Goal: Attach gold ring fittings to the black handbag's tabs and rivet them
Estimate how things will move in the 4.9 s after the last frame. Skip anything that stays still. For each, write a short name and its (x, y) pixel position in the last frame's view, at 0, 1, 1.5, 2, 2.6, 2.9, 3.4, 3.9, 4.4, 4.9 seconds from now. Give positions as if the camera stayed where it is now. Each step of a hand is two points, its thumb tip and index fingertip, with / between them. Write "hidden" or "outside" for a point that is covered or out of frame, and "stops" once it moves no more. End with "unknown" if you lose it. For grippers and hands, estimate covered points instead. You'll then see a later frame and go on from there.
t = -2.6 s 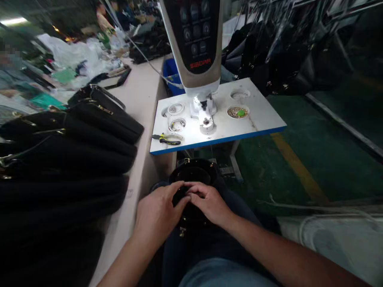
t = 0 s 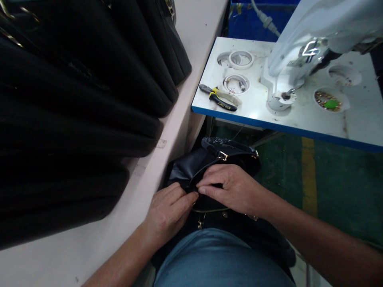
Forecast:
gold ring fitting with black tab: hidden (190, 190) (190, 176) (190, 175) (189, 175) (189, 175) (188, 175) (189, 175) (189, 175) (192, 176)
left hand: (193, 200)/(200, 197) (195, 194)/(195, 187) (196, 177)/(194, 186) (198, 175)/(195, 184) (196, 175)/(194, 183) (197, 175)/(194, 182) (197, 175)/(194, 182) (196, 175)/(193, 184) (197, 175)/(194, 183) (200, 176)/(196, 184)
right hand: (200, 189)/(196, 194) (202, 192)/(194, 189) (201, 182)/(199, 180) (200, 173)/(201, 182) (203, 176)/(197, 182) (198, 175)/(198, 181) (202, 178)/(196, 180) (200, 177)/(198, 181) (204, 170)/(199, 176) (203, 181)/(200, 182)

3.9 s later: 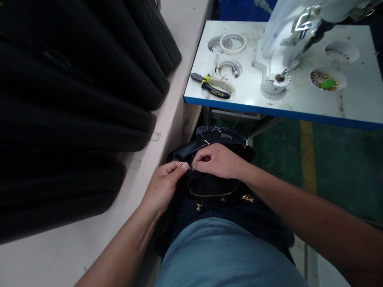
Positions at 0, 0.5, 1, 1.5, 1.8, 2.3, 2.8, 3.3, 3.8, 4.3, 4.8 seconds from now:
black handbag: (211, 182) (212, 182) (214, 183) (213, 183) (211, 183) (211, 184) (220, 186) (236, 171) (236, 171) (236, 171) (231, 178)
gold ring fitting with black tab: (184, 165) (184, 165) (186, 166) (186, 165) (185, 166) (185, 167) (201, 162) hidden hidden hidden hidden
small gold rivet: hidden hidden hidden hidden hidden hidden hidden (200, 189) (202, 192) (203, 195) (221, 170)
left hand: (190, 164)/(188, 174) (191, 164)/(189, 173) (194, 165)/(191, 173) (192, 164)/(190, 172) (191, 165)/(189, 175) (190, 165)/(188, 175) (153, 169)/(174, 166) (152, 174)/(198, 158) (152, 178)/(199, 158) (173, 207)/(207, 164) (210, 176)/(217, 158)
right hand: (195, 166)/(194, 171) (198, 159)/(194, 166) (198, 170)/(195, 171) (200, 169)/(197, 172) (200, 170)/(198, 172) (195, 168)/(196, 170) (210, 164)/(208, 158) (199, 190)/(195, 191) (204, 195)/(201, 199) (207, 201)/(203, 200) (223, 174)/(220, 173)

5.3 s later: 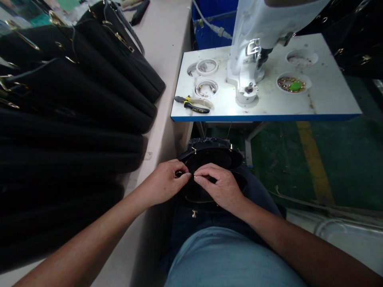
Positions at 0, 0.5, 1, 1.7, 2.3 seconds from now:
black handbag: (209, 183) (217, 195) (211, 205) (209, 202) (206, 198)
small gold rivet: (194, 176) (197, 179) (198, 193) (196, 189) hidden
left hand: (191, 174)/(191, 178) (194, 178)/(187, 183) (193, 188)/(191, 198) (196, 185)/(193, 196) (183, 198)/(187, 198)
right hand: (196, 179)/(193, 178) (199, 182)/(195, 183) (200, 194)/(196, 192) (198, 192)/(195, 192) (188, 195)/(186, 196)

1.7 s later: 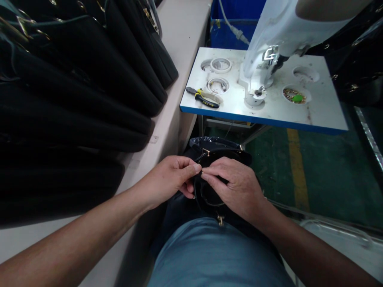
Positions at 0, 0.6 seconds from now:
left hand: (205, 167)/(200, 178) (188, 180)/(191, 181)
right hand: (205, 175)/(202, 175) (193, 178)/(191, 179)

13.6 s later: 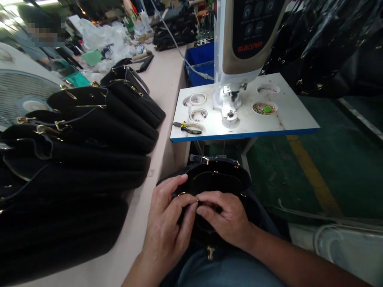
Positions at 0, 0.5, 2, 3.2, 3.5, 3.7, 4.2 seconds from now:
black handbag: (209, 207) (209, 207) (189, 203) (192, 202) stops
gold ring fitting with black tab: (183, 195) (183, 193) (167, 191) (168, 191) stops
small gold rivet: (197, 201) (198, 200) (180, 194) stops
left hand: (189, 204)/(196, 201) (188, 201)/(197, 201) (171, 193)/(174, 202) (173, 193)/(175, 202) stops
right hand: (198, 207)/(196, 200) (196, 206)/(195, 200) (180, 197)/(181, 197) (180, 195)/(180, 195) (180, 196)/(182, 196) (180, 197)/(182, 196) (179, 199)/(181, 193)

